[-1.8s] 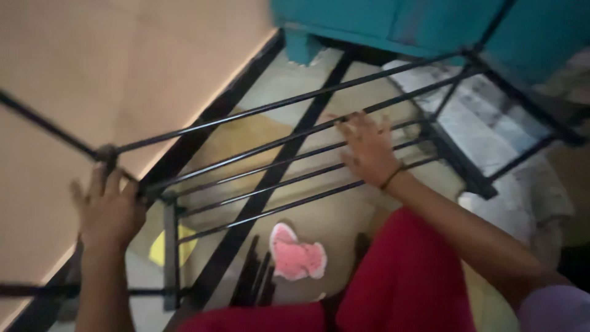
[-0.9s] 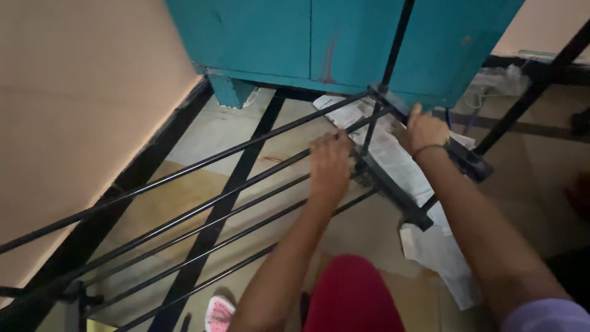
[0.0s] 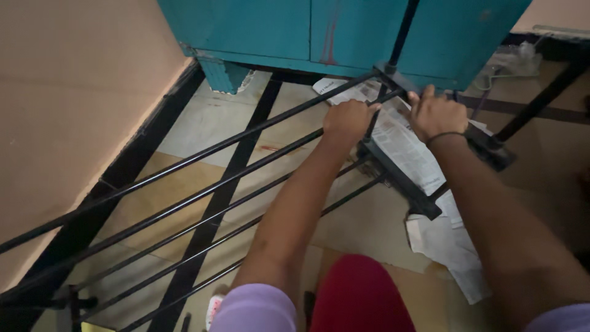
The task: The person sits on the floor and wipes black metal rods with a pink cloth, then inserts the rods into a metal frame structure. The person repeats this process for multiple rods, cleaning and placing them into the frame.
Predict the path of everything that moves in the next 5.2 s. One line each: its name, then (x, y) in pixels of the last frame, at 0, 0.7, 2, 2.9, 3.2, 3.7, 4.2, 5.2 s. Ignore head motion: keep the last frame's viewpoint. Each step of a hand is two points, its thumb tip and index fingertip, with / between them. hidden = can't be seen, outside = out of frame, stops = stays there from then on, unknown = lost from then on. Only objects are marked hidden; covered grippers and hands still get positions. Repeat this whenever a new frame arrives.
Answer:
pink crocheted cloth: (215, 309) (215, 309) (215, 309) (215, 309) (215, 309) (215, 309) (215, 309) (230, 324)
black metal rod: (221, 182) (223, 193) (224, 191) (251, 208) (230, 274) (212, 293) (199, 297) (204, 301)
left hand: (380, 106)/(359, 119) (368, 113)/(370, 109) (362, 117)/(357, 101) (325, 122)/(316, 146) (340, 170)/(330, 194) (304, 234)/(311, 217) (231, 325)/(235, 301) outside
right hand: (412, 94)/(431, 94) (415, 86)/(430, 96) (418, 83)/(430, 95) (418, 84)/(432, 98) (421, 87)/(443, 93) (351, 188)/(362, 181) (325, 202)/(314, 204) (263, 295)/(272, 290)

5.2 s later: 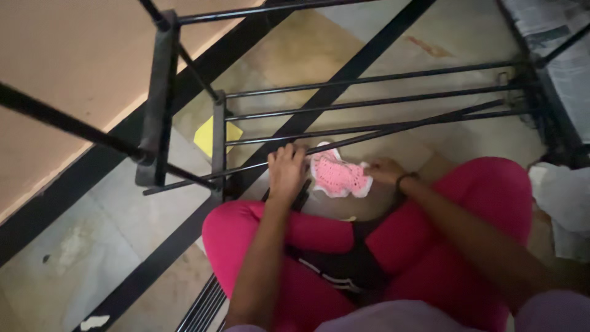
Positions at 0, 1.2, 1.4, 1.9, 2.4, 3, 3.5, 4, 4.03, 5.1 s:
pink crocheted cloth: (338, 174) (463, 101) (463, 115) (504, 113) (501, 121) (408, 128) (359, 142) stops
black metal rod: (327, 147) (339, 142) (343, 149) (349, 153) (347, 154) (359, 149) stops
left hand: (306, 162)/(305, 148) (311, 158)/(310, 145) (324, 161)/(318, 150) (324, 163)/(320, 153) (322, 163)/(319, 155) (334, 162)/(339, 146) (335, 170)/(344, 142) (334, 168)/(342, 142) (333, 165)/(339, 140) (344, 163)/(344, 147)
right hand: (365, 171)/(370, 174) (470, 102)/(444, 96) (482, 107)/(470, 111) (545, 106)/(523, 94) (536, 105)/(513, 105) (433, 116)/(417, 110) (368, 137)/(355, 138) (372, 138)/(367, 136) (372, 137)/(368, 136) (398, 130)/(369, 137)

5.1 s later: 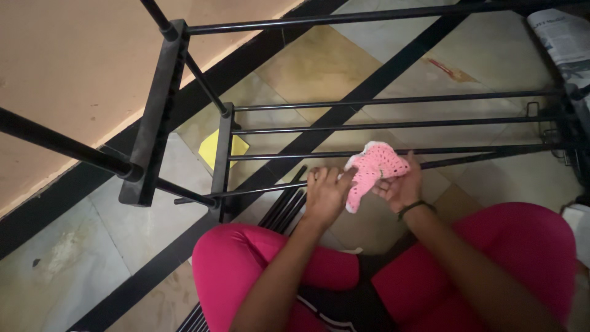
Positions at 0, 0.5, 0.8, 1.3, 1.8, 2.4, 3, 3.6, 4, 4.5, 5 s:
pink crocheted cloth: (372, 170) (367, 170) (320, 168) (355, 164) (311, 163) (294, 159) (286, 156) (286, 156) (281, 156) stops
black metal rod: (367, 173) (377, 170) (382, 164) (392, 159) (399, 153) (413, 153) (414, 156) stops
left hand: (355, 185)/(356, 168) (339, 181)/(340, 164) (295, 174)/(294, 156) (325, 174)/(330, 160) (280, 168)/(280, 153) (270, 154)/(268, 142) (258, 149)/(258, 148) (263, 150)/(259, 152) (260, 150)/(254, 150) stops
right hand: (413, 154)/(382, 159) (447, 157)/(423, 155) (455, 152)/(438, 153) (405, 151)/(408, 150) (474, 143)/(465, 146) (466, 147)/(466, 146) (463, 150)/(458, 150) (463, 149)/(456, 153) (471, 151)/(452, 153) (465, 149)/(455, 149) (456, 157)/(453, 156)

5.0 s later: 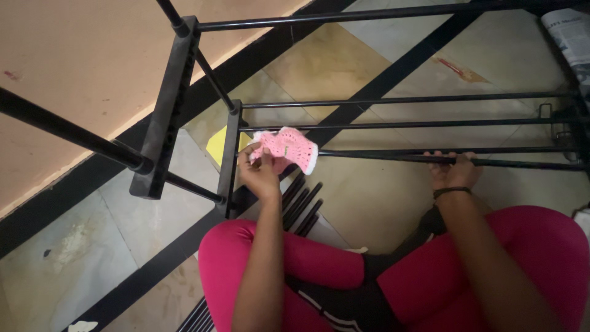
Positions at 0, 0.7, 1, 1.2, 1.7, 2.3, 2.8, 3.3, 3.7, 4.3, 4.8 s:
pink crocheted cloth: (286, 150) (267, 157) (261, 167) (267, 164) (286, 166) (292, 170) (303, 161) (296, 152) (265, 154) (301, 159) (287, 156)
black metal rod: (422, 159) (423, 156) (424, 154) (425, 153) (418, 154) (417, 153) (416, 149) (407, 149) (394, 151) (381, 155) (372, 152)
left hand: (267, 149)/(260, 146) (244, 160)/(242, 156) (236, 169)/(246, 150) (237, 164)/(249, 146) (250, 159)/(262, 148) (278, 162)/(276, 150) (289, 160)/(290, 147) (284, 154)/(291, 144) (251, 155)/(256, 144) (290, 153)/(300, 148) (268, 152)/(275, 145)
right hand: (465, 156)/(462, 156) (473, 146)/(463, 149) (479, 153)/(468, 152) (477, 148)/(464, 149) (466, 144)/(454, 148) (464, 147)/(450, 152) (466, 144)/(455, 148) (444, 140)/(436, 144) (429, 142)/(405, 147) (399, 154)/(382, 161) (442, 142)/(433, 146)

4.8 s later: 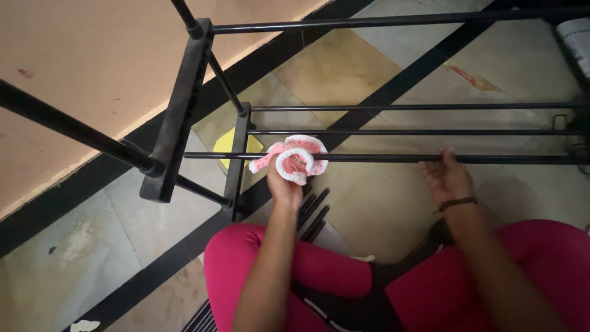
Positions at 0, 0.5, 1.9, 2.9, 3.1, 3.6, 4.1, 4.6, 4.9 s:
pink crocheted cloth: (294, 159) (331, 165) (380, 163) (421, 150) (439, 145) (440, 151) (443, 152) (471, 148) (467, 147)
black metal rod: (380, 158) (367, 165) (389, 172) (380, 174) (367, 183) (308, 215) (289, 230) (179, 300) (184, 265)
left hand: (276, 154)/(283, 147) (322, 165)/(329, 161) (364, 180)/(375, 178) (337, 196)/(314, 193) (310, 213)/(282, 212) (242, 250)/(229, 243) (312, 234)/(305, 221) (213, 270)/(208, 260) (178, 283)/(167, 285)
right hand: (451, 149)/(441, 153) (405, 160)/(384, 169) (394, 166)/(376, 164) (436, 144)/(420, 141) (455, 140)/(442, 134) (455, 144)/(440, 136) (458, 141)/(444, 129) (493, 146)/(481, 135) (486, 145)/(476, 133)

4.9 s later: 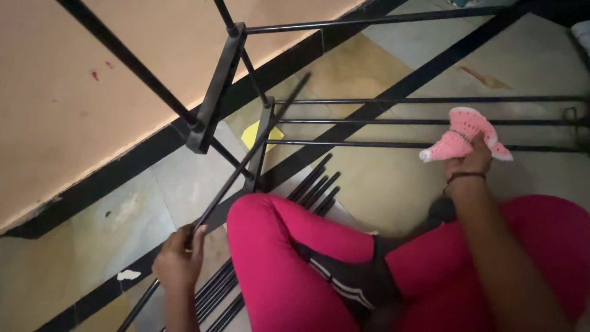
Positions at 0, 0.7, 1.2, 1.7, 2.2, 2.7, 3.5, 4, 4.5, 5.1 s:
pink crocheted cloth: (466, 136) (494, 135) (468, 132) (505, 114) (507, 112) (506, 143) (447, 162) stops
black metal rod: (207, 214) (226, 271) (228, 266) hidden hidden hidden hidden hidden hidden hidden
black metal rack frame: (415, 101) (415, 101) (415, 101) (415, 101) (415, 101) (415, 101) (415, 101) (415, 101) (410, 89) (402, 99)
left hand: (202, 227)/(193, 228) (231, 264)/(226, 263) (238, 262)/(231, 261) (247, 185)/(247, 187) (381, 169)/(377, 168) (476, 177)/(512, 124) (432, 172)/(440, 165) (411, 131)/(414, 121) (253, 87)/(227, 78) (216, 110)/(209, 98)
right hand: (483, 133)/(474, 122) (511, 125)/(500, 113) (476, 118)/(463, 108) (497, 101)/(483, 87) (505, 109)/(487, 107) (494, 142)/(497, 147) (458, 158)/(457, 159) (492, 154)/(522, 144) outside outside

